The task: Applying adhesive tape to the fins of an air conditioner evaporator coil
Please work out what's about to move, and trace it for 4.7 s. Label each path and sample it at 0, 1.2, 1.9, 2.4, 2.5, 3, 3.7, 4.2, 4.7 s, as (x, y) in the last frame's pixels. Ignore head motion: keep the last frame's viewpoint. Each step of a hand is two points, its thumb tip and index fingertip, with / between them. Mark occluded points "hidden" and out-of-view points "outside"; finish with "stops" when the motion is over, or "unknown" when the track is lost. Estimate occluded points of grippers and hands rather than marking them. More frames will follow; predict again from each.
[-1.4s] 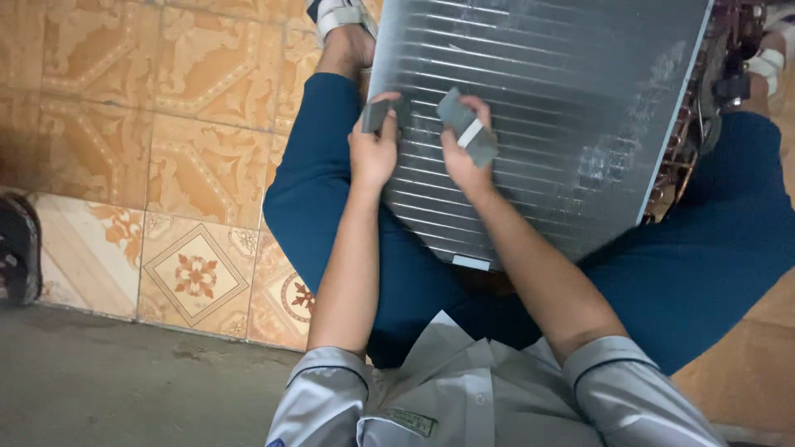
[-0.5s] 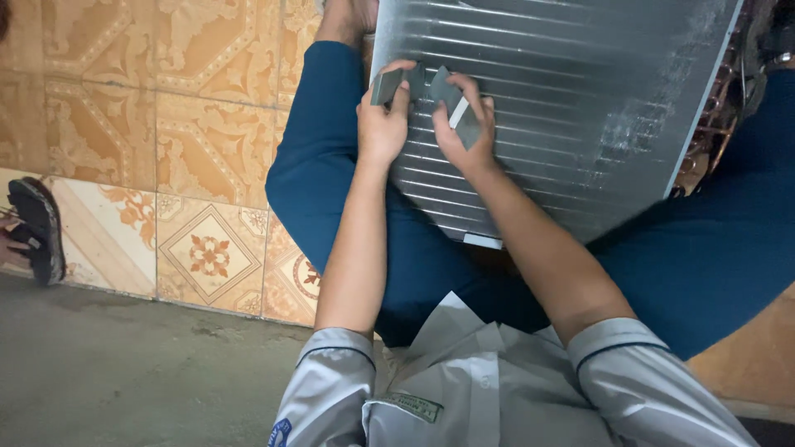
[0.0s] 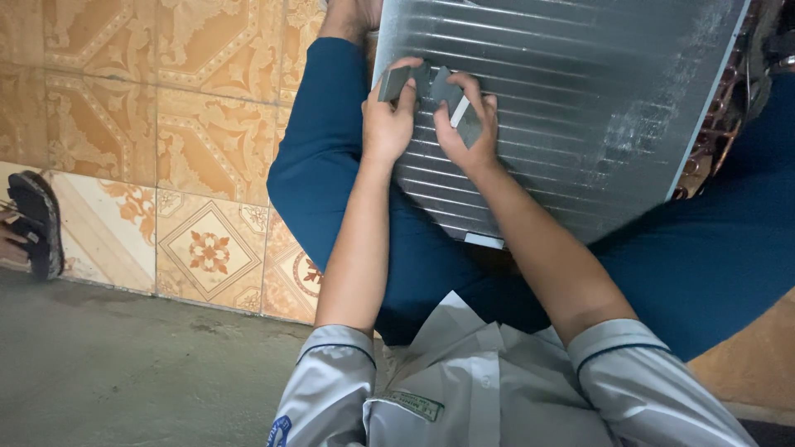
narrow bent metal strip: (405, 82) (407, 86) (411, 90) (422, 94) (440, 101) (514, 162) (511, 150) stops
wide bent metal strip: (458, 108) (455, 111) (453, 112) (493, 115) (534, 116) (593, 130) (601, 125) (597, 127) (618, 174)
left hand: (410, 86)/(420, 64) (412, 89)/(420, 72) (417, 95)/(429, 79) (422, 94)/(435, 76) (440, 97)/(452, 79) (521, 161)/(521, 150) (513, 158)/(502, 109) (512, 165)/(493, 116) (503, 162)/(532, 114)
right hand: (446, 109)/(449, 80) (442, 115)/(449, 81) (442, 112)/(445, 80) (474, 111)/(473, 96) (509, 106)/(508, 109) (576, 142)/(606, 122) (576, 139)/(631, 94) (580, 139)/(607, 114) (606, 187)/(629, 160)

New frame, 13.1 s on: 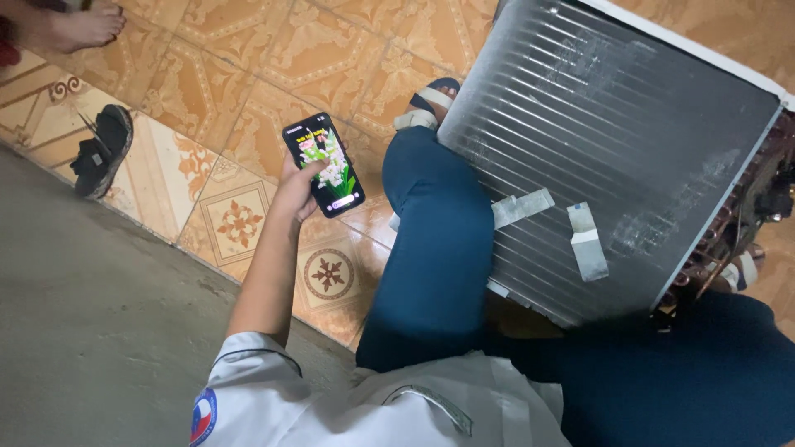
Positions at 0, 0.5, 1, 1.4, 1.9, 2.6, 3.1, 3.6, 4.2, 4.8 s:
narrow bent metal strip: (514, 210) (514, 210) (514, 210) (514, 210) (514, 210) (514, 210) (530, 195) (502, 201) (492, 197) (517, 189)
wide bent metal strip: (588, 241) (588, 241) (588, 241) (588, 241) (610, 246) (713, 253) (698, 248) (695, 258) (693, 241) (700, 241)
black smartphone: (323, 165) (332, 196) (362, 276) hidden hidden hidden hidden hidden hidden hidden
left hand: (329, 162)/(313, 140) (334, 185)/(328, 177) (364, 272)/(364, 269) (373, 264)/(376, 263) (366, 253)/(369, 256) (480, 181)/(488, 158) (555, 210)/(543, 203) (527, 210)/(519, 208) (525, 212)/(517, 202) (541, 209)/(531, 197)

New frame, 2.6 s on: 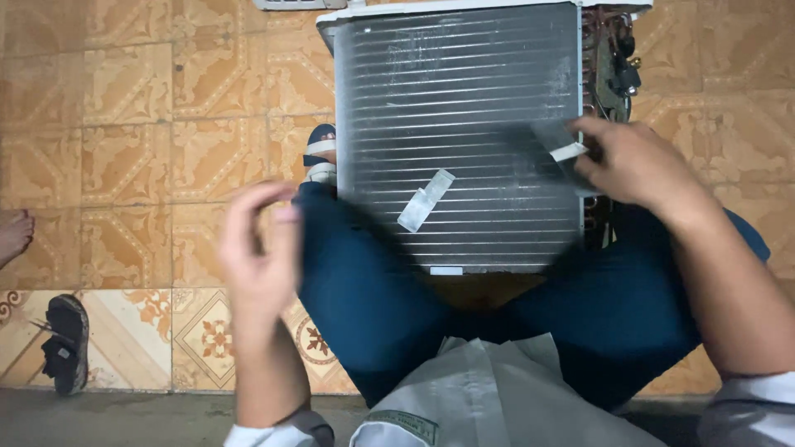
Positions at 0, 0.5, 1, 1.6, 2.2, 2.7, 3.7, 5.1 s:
narrow bent metal strip: (426, 200) (431, 180) (417, 196) (405, 197) (422, 180) (487, 181) (498, 156) (492, 165)
wide bent metal strip: (566, 154) (570, 153) (573, 163) (565, 149) (572, 146) (569, 167) (560, 168) (552, 163)
left hand: (290, 209)/(285, 188) (442, 184)/(433, 183) (428, 195)/(423, 196) (425, 197)/(416, 192) (436, 188)/(423, 183) (522, 159)/(529, 180) (505, 148)/(514, 120) (485, 169)/(503, 149)
right hand: (587, 167)/(572, 126) (586, 157)/(590, 149) (585, 161)/(593, 125) (582, 154)/(590, 132) (594, 154)/(604, 147) (602, 186)/(605, 176) (595, 183)/(580, 165) (581, 178)/(567, 155)

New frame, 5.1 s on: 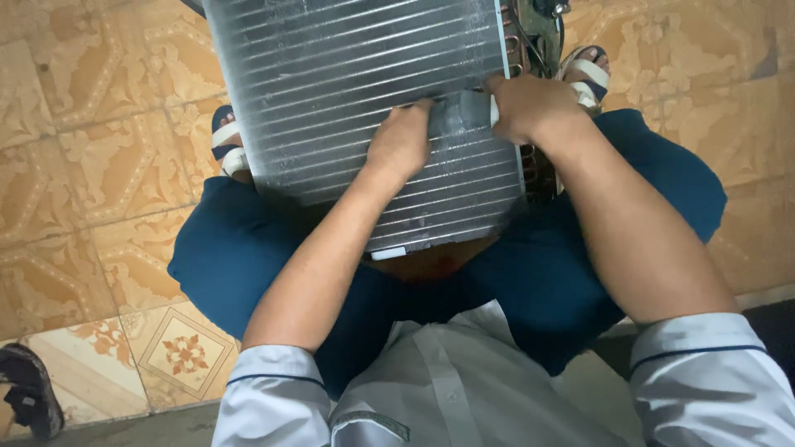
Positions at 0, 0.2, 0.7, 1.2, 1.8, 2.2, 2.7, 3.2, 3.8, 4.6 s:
narrow bent metal strip: (429, 124) (426, 124) (424, 126) (431, 124) (435, 127) (435, 128) (432, 117) (416, 101) (393, 108) (365, 121)
wide bent metal strip: (489, 110) (489, 109) (488, 109) (490, 107) (487, 112) (484, 111) (487, 111) (499, 74) (504, 85) (457, 101)
left hand: (410, 137)/(427, 109) (410, 141)/(412, 138) (413, 154)/(411, 142) (416, 148)/(419, 138) (420, 154)/(422, 144) (425, 155)/(426, 148) (420, 142)/(415, 127) (403, 133)/(400, 103) (386, 140)/(384, 113) (361, 152)/(355, 116)
right hand: (518, 126)/(500, 101) (516, 126)/(502, 106) (507, 127)/(502, 99) (506, 126)/(504, 98) (499, 127)/(502, 107) (503, 128)/(500, 107) (517, 127)/(502, 106) (510, 98)/(522, 58) (518, 104)/(528, 65) (456, 115)/(480, 90)

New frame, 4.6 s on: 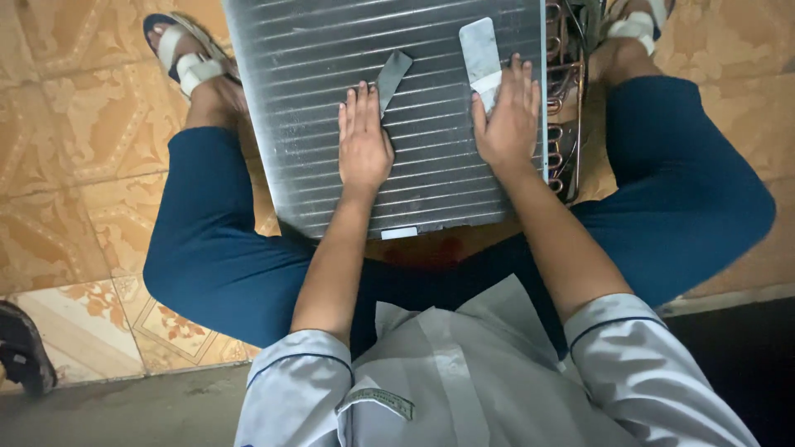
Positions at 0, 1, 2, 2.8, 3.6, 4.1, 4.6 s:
narrow bent metal strip: (383, 93) (383, 93) (383, 93) (383, 93) (375, 84) (412, 82) (415, 99)
wide bent metal strip: (486, 77) (486, 77) (486, 77) (486, 77) (514, 76) (508, 88) (517, 97)
left hand: (373, 129)/(371, 88) (375, 129)/(370, 88) (377, 130)/(375, 92) (378, 133)/(374, 94) (369, 126)/(369, 96) (405, 109)/(400, 93) (407, 85)/(402, 94)
right hand: (478, 95)/(507, 69) (478, 97)/(500, 74) (475, 98)/(501, 75) (475, 100)/(500, 77) (512, 97)/(535, 92) (485, 83)/(491, 80) (491, 90)/(495, 97)

